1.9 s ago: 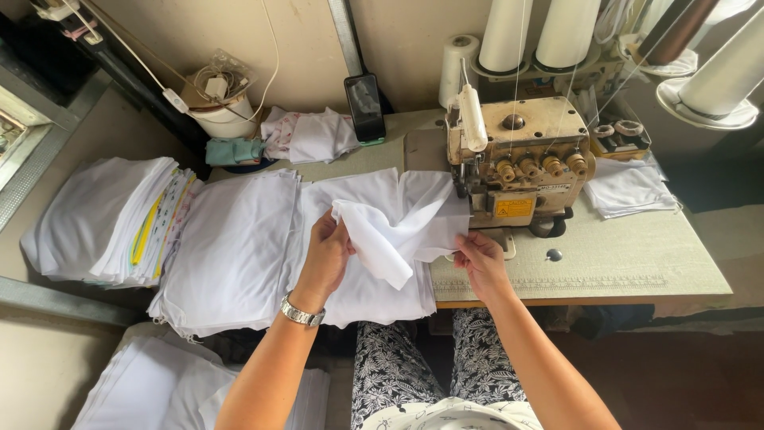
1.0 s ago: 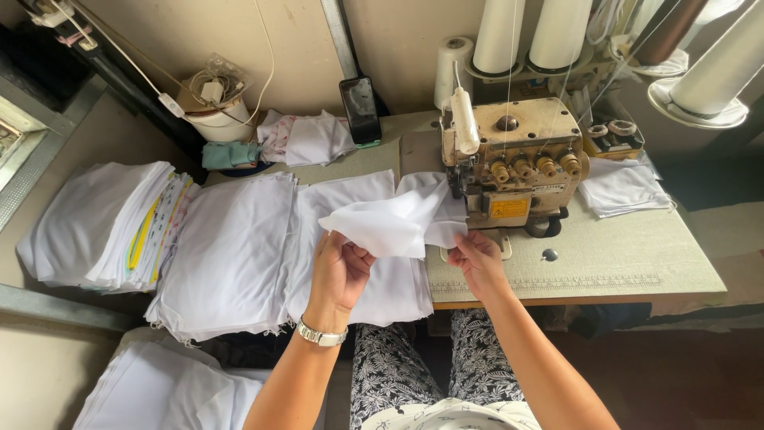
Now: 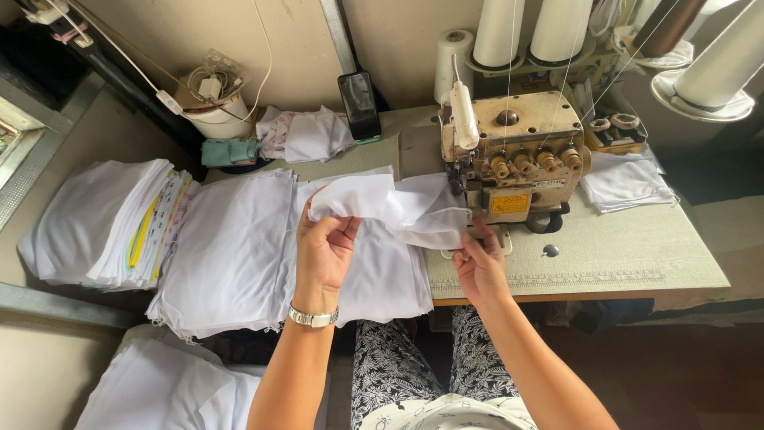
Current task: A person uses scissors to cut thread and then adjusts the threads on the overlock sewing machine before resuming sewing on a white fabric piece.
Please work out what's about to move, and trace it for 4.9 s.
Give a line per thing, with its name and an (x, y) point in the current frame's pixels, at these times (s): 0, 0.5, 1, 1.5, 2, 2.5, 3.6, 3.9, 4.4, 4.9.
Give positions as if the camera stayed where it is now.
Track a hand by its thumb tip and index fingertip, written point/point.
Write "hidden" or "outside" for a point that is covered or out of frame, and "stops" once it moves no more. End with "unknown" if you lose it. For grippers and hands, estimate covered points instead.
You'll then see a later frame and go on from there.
white fabric piece: (389, 207) (384, 212) (384, 212) (387, 216) (388, 216) (392, 219) (399, 222) stops
left hand: (343, 219)/(327, 194) (335, 207)/(324, 203) (327, 204)/(321, 205) (338, 202)/(329, 207) (339, 202)/(333, 196) (340, 205)/(333, 194) (352, 221)/(352, 222) (352, 220)/(353, 221) (355, 224)/(360, 223) (359, 234)/(363, 228)
right hand: (464, 234)/(474, 222) (452, 242)/(454, 243) (454, 245)/(453, 247) (457, 241)/(455, 245) stops

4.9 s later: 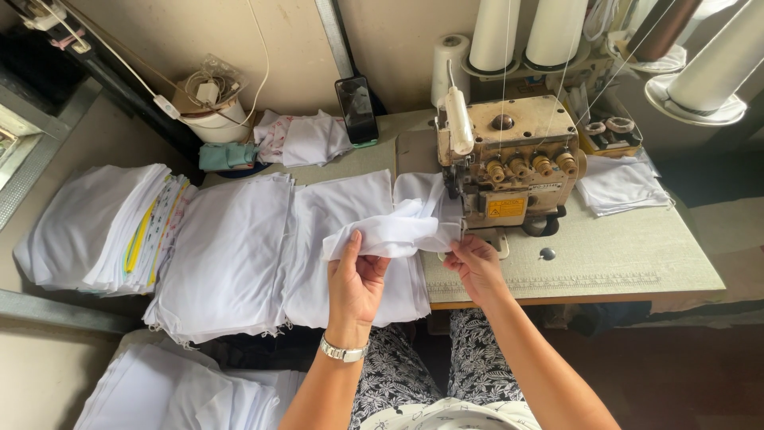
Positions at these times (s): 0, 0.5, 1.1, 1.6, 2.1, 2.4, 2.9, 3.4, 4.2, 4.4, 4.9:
white fabric piece: (400, 227) (402, 227) (405, 226) (402, 227) (392, 227) (384, 228) (368, 249) (424, 301) (491, 290) (485, 285) (465, 284)
left hand: (357, 236)/(361, 231) (361, 239)/(364, 233) (365, 242)/(368, 236) (365, 249)/(366, 243) (357, 254)/(344, 239) (358, 261)/(339, 246) (339, 296)/(329, 286) (430, 358)/(411, 361) (498, 377)/(504, 343) (467, 307)/(454, 279) (434, 238)/(436, 248)
right hand: (452, 242)/(454, 244) (455, 237)/(458, 241) (454, 237)/(456, 235) (448, 237)/(448, 228) (434, 235)/(434, 207) (435, 225)/(430, 199) (420, 234)/(421, 204) (432, 239)/(432, 213) (482, 212)/(489, 191) (476, 234)/(481, 207) (485, 224)/(477, 215)

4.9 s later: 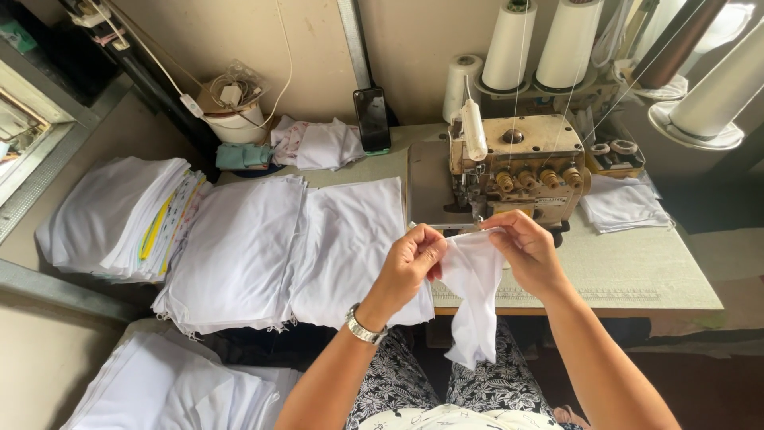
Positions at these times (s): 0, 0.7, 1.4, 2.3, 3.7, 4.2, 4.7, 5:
white fabric piece: (473, 284) (404, 343) (404, 266) (404, 334) (163, 382) stops
white fabric piece: (234, 252) (234, 252) (234, 252) (234, 252) (234, 252) (225, 250) (228, 254) (264, 244)
left hand: (444, 242)/(445, 252) (379, 284)/(374, 294) (336, 254)/(321, 255) (267, 387)/(257, 389) (270, 321)/(269, 315) (232, 321)/(259, 311) (233, 279)/(234, 286) (317, 253)/(307, 257)
right hand: (492, 233)/(485, 224) (474, 373)/(478, 371) (497, 242)/(489, 235) (544, 289)/(532, 282) (281, 292)/(267, 286) (262, 285)/(262, 288) (296, 279)/(277, 272) (298, 254)/(293, 226)

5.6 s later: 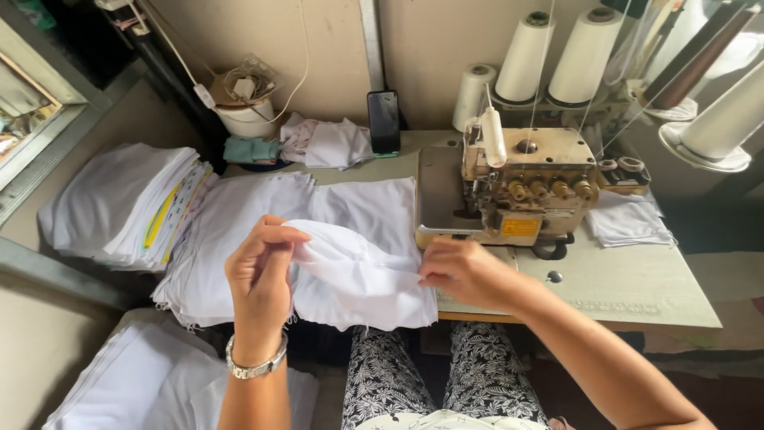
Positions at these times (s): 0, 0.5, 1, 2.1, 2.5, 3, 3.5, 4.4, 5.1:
white fabric piece: (358, 272) (489, 254) (423, 252) (462, 245) (458, 250) (442, 247) (447, 233) (424, 231) (394, 235)
left hand: (289, 234)/(305, 244) (375, 261)/(369, 268) (437, 143)/(447, 154) (471, 245)/(462, 233) (482, 235)/(464, 201) (474, 229)/(469, 196) (444, 208)/(443, 198) (366, 250)/(365, 240) (319, 216)/(324, 206)
right hand: (427, 273)/(421, 284) (592, 164)/(582, 165) (467, 286)/(445, 280) (490, 252)/(502, 223) (488, 241)/(505, 211) (480, 239)/(501, 205) (476, 254)/(498, 230) (470, 250)/(484, 231) (470, 251)/(481, 259)

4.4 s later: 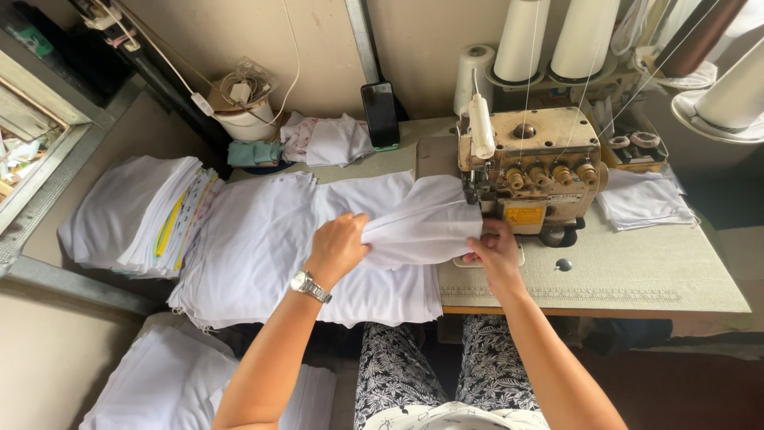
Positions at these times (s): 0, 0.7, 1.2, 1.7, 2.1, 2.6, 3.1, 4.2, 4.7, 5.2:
white fabric piece: (420, 223) (388, 230) (385, 228) (393, 221) (391, 221) (399, 223) (403, 224) (410, 222) stops
left hand: (363, 246)/(361, 236) (312, 215)/(317, 205) (297, 214)/(309, 188) (306, 215)/(314, 182) (325, 193)/(319, 197) (330, 195)/(331, 203) (333, 194)/(333, 207) (349, 197)/(337, 208) (359, 199)/(347, 210) (362, 200)/(351, 216)
right hand: (468, 240)/(482, 220) (467, 241)/(478, 249) (467, 252)/(464, 256) (461, 261)/(461, 261) (460, 263)/(457, 263) (459, 266)/(456, 265) (460, 265)/(457, 265) (461, 250)/(461, 254) (461, 245)/(460, 245) (463, 242)/(462, 243)

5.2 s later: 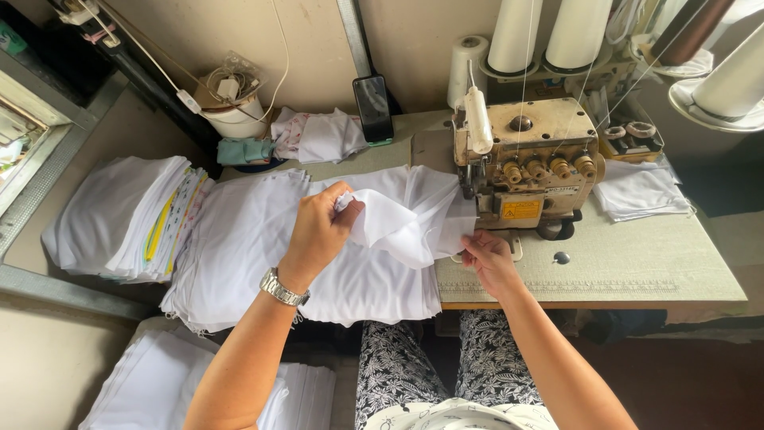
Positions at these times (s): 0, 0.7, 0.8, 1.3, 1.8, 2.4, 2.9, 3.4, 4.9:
left hand: (360, 199)/(349, 216) (364, 204)/(365, 220) (363, 205)/(363, 218) (354, 218)/(362, 198) (362, 241)/(370, 217) (360, 229)/(356, 231) (360, 224)/(357, 231) (366, 219)/(363, 226) (366, 224)/(364, 233)

